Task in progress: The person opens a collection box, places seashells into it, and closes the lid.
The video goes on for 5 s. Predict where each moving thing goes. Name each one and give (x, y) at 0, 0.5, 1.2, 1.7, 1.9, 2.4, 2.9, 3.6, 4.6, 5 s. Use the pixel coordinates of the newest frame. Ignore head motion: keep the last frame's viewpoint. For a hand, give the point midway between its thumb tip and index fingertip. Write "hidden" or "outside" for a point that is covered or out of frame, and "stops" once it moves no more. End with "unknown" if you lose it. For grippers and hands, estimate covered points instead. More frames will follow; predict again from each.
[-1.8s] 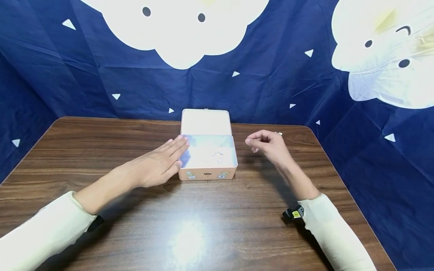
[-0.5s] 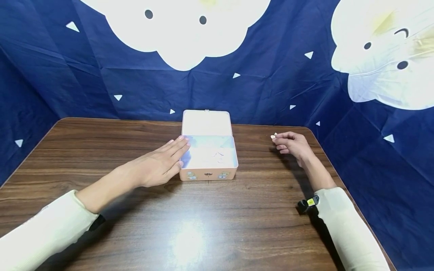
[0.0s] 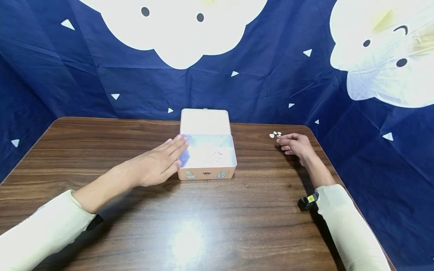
small white seashell: (279, 136) (279, 136) (279, 136) (275, 139) (274, 140) (274, 141) (274, 141) (274, 141) (269, 141) (264, 140)
right hand: (273, 140) (275, 138) (275, 139) (270, 140) (270, 141) (270, 142) (271, 143) (268, 141) (264, 143) (259, 142)

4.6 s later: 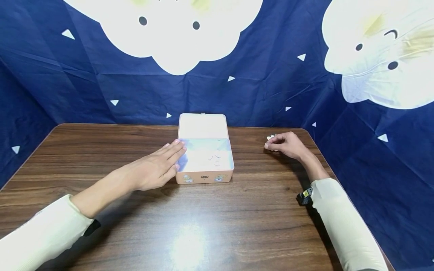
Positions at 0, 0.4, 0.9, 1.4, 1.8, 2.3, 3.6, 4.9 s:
small white seashell: (267, 144) (261, 143) (250, 142) (238, 142) (224, 144) (216, 145) (194, 163) (194, 163)
right hand: (261, 146) (256, 145) (245, 143) (232, 143) (218, 146) (210, 146) (197, 147) (225, 139)

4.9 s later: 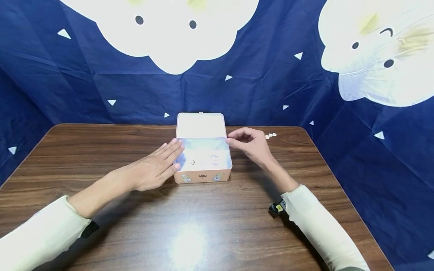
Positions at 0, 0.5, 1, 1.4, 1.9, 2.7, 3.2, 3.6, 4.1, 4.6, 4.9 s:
left hand: (174, 157) (174, 153) (179, 143) (180, 143) (179, 150) (184, 153) stops
right hand: (223, 138) (239, 135) (243, 134) (248, 135) (248, 137) (248, 137) (250, 137) (255, 136) (262, 136) (264, 140) (264, 141)

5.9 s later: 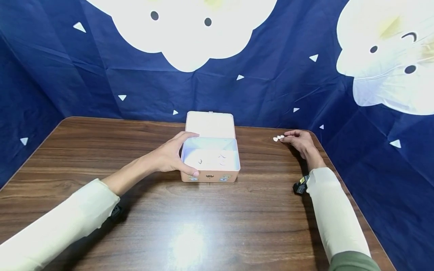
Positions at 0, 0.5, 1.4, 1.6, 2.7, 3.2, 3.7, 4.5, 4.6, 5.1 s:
small white seashell: (282, 136) (282, 137) (281, 137) (280, 138) (261, 141) (246, 143) (236, 141) (224, 143) (222, 144) (221, 161)
right hand: (277, 137) (277, 138) (276, 138) (276, 138) (256, 142) (240, 144) (230, 142) (217, 145) stops

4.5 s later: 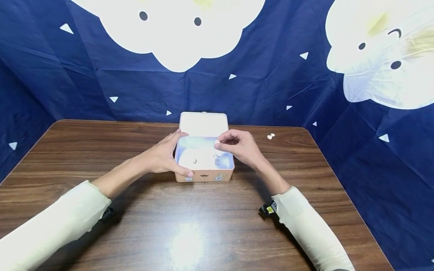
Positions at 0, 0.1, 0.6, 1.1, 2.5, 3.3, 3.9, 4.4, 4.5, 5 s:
small white seashell: (217, 142) (215, 143) (214, 161) (214, 161) hidden hidden hidden hidden hidden hidden
right hand: (211, 144) (209, 144) (208, 145) (209, 146) (249, 136) (270, 138) (270, 139) (270, 137) stops

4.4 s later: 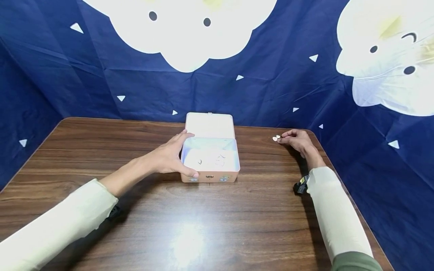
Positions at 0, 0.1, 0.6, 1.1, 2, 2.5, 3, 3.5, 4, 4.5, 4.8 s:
small white seashell: (278, 136) (278, 136) (278, 136) (277, 137) (278, 134) (272, 132) (255, 131) (239, 134) (226, 137) (216, 159) (216, 159)
right hand: (275, 139) (275, 138) (273, 138) (273, 138) (273, 135) (266, 132) (249, 133) (234, 135) (220, 139) (218, 140) (226, 138)

